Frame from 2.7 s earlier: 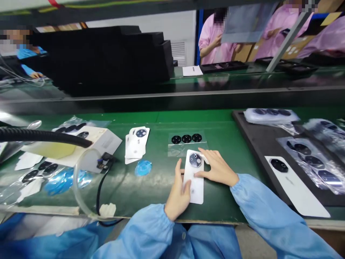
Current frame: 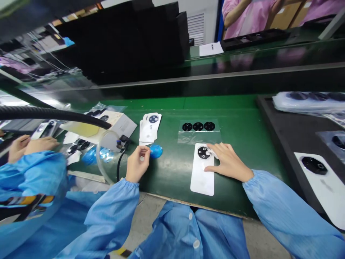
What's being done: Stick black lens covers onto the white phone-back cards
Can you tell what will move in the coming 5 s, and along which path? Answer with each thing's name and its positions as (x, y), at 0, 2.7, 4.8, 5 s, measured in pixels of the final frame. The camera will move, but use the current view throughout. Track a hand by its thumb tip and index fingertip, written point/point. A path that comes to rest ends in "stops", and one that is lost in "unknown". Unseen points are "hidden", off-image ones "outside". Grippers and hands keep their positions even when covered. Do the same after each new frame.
white phone-back card: (203, 169) (76, 214) (218, 170) (209, 162)
left hand: (152, 150)/(151, 150) (41, 215)/(51, 210) (210, 120)/(179, 47) (201, 121)/(174, 55)

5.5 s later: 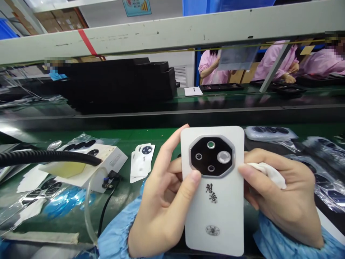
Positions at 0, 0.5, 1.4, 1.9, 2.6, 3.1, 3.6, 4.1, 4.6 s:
white phone-back card: (213, 191) (214, 196) (213, 196) (205, 183) (206, 196) stops
black octagonal lens cover: (202, 156) (202, 156) (202, 156) (202, 156) (202, 156) (202, 155) (205, 154) (195, 155) (184, 155)
small white wiping cloth: (269, 173) (268, 173) (267, 174) (220, 168) (219, 171) (214, 158) (213, 159) (213, 159) (216, 157)
left hand: (201, 166)/(184, 126) (198, 166)/(181, 124) (197, 166)/(179, 122) (202, 173)/(196, 156) (200, 181)/(199, 166) (203, 155)/(200, 151) (205, 155)/(202, 150) (201, 157)/(197, 150) (179, 152)/(182, 149)
right hand: (235, 162)/(240, 181) (235, 161)/(240, 180) (234, 163)/(237, 179) (211, 164)/(211, 173) (212, 171)/(211, 171) (207, 161)/(207, 154) (207, 162)/(207, 154) (207, 161)/(207, 154) (208, 159)/(209, 153)

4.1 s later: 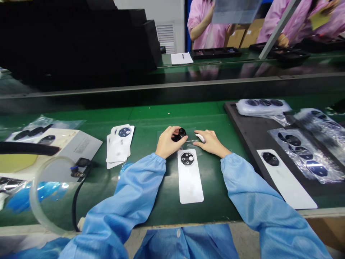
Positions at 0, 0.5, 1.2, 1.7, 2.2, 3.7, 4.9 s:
black octagonal lens cover: (178, 135) (163, 137) (163, 138) (165, 138) (168, 140) (260, 110) (260, 110)
small white wiping cloth: (201, 137) (204, 136) (204, 136) (204, 136) (201, 137) (208, 133) hidden
left hand: (187, 137)/(182, 130) (159, 133)/(164, 129) (159, 135)/(164, 131) (161, 135)/(168, 135) (161, 138)/(166, 137) (183, 161)/(183, 148) (186, 174)/(188, 150)
right hand: (193, 141)/(194, 133) (195, 138)/(196, 132) (195, 138)/(196, 132) (195, 137)/(196, 133) (194, 138)/(195, 133) (200, 133)/(200, 129) unknown

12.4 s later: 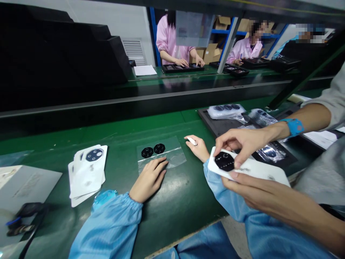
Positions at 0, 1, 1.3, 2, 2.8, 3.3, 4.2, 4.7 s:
white phone-back card: (248, 170) (248, 170) (248, 170) (248, 170) (248, 170) (248, 170) (180, 198) (182, 198)
black octagonal lens cover: (224, 161) (224, 161) (224, 161) (224, 161) (224, 161) (224, 161) (178, 174) (181, 176)
small white wiping cloth: hidden (190, 142) (189, 142) (191, 141) (192, 141) (192, 141) (186, 159) (185, 161)

